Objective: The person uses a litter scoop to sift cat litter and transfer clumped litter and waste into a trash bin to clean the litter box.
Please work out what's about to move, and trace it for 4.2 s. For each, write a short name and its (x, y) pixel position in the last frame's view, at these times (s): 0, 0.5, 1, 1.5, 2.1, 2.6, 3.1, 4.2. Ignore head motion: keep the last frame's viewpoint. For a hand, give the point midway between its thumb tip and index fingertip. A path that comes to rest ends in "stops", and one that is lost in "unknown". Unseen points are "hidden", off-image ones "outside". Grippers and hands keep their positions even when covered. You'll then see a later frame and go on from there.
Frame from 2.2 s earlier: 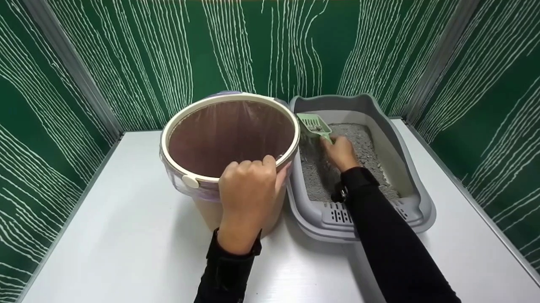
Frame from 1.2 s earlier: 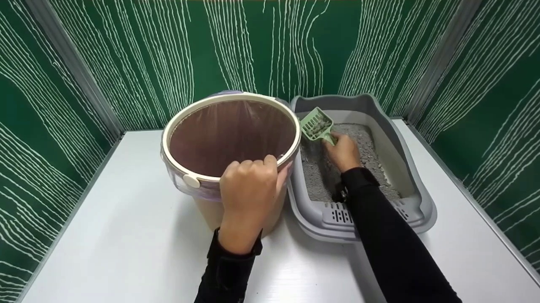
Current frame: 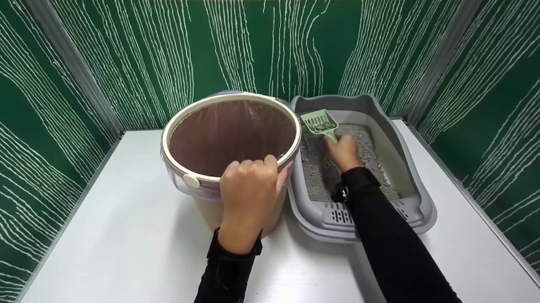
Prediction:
green litter scoop: (321, 125) (322, 126) (336, 107) (312, 73) (268, 110) (260, 109) (252, 117) (348, 71)
right hand: (341, 135) (342, 134) (358, 114) (342, 82) (300, 115) (295, 112) (291, 119) (378, 95)

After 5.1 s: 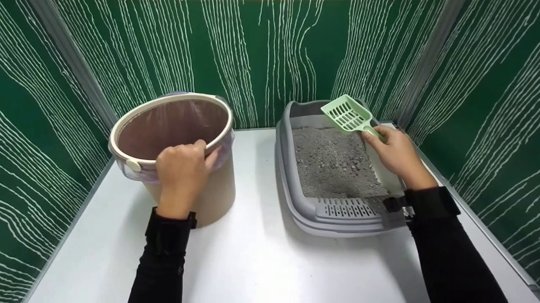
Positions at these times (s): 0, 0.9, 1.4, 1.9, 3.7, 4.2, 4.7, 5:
green litter scoop: (351, 116) (362, 91) (360, 114) (359, 123) (373, 131) (377, 145) (375, 148) (372, 152)
gray litter box: (344, 167) (344, 167) (345, 167) (344, 167) (336, 170) (333, 168) stops
left hand: (221, 153) (237, 157) (327, 194) (325, 197) (283, 177) (354, 224) (351, 223) (338, 217)
right hand: (375, 132) (386, 115) (393, 129) (393, 136) (404, 158) (401, 156) (400, 157) (399, 161)

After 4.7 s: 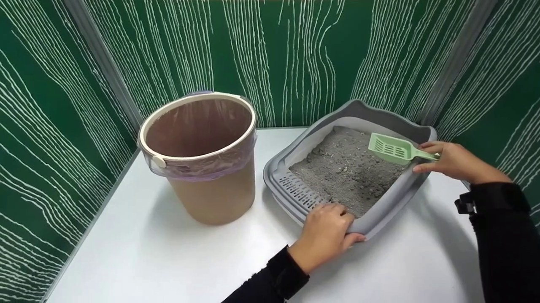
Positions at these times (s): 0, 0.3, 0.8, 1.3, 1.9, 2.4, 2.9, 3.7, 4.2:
green litter scoop: (397, 150) (393, 154) (384, 160) (371, 168) (371, 171) (372, 177) (372, 177) (374, 161) (414, 169)
left hand: (369, 227) (356, 220) (324, 205) (301, 194) (298, 199) (297, 197) (243, 151) (246, 166) (246, 165)
right hand: (424, 161) (422, 165) (410, 172) (397, 186) (397, 190) (400, 196) (399, 196) (406, 171) (433, 154)

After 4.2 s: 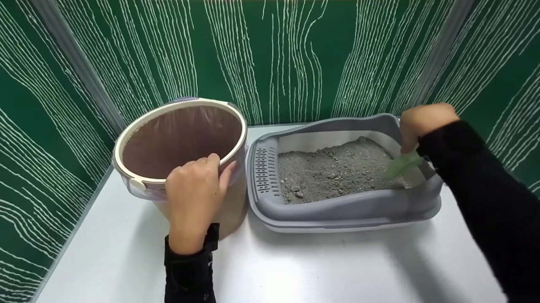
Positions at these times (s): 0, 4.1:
green litter scoop: (402, 166) (368, 144)
right hand: (420, 150) (388, 162)

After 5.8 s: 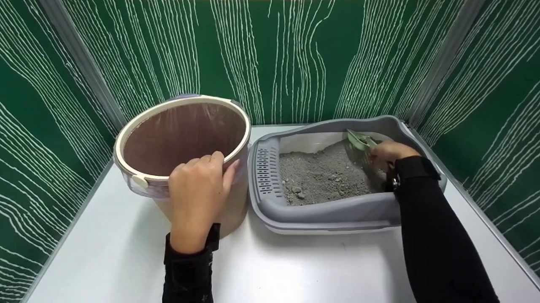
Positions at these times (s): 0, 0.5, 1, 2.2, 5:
green litter scoop: (361, 141) (369, 140) hidden (284, 83) hidden
right hand: (378, 150) (390, 157) unknown

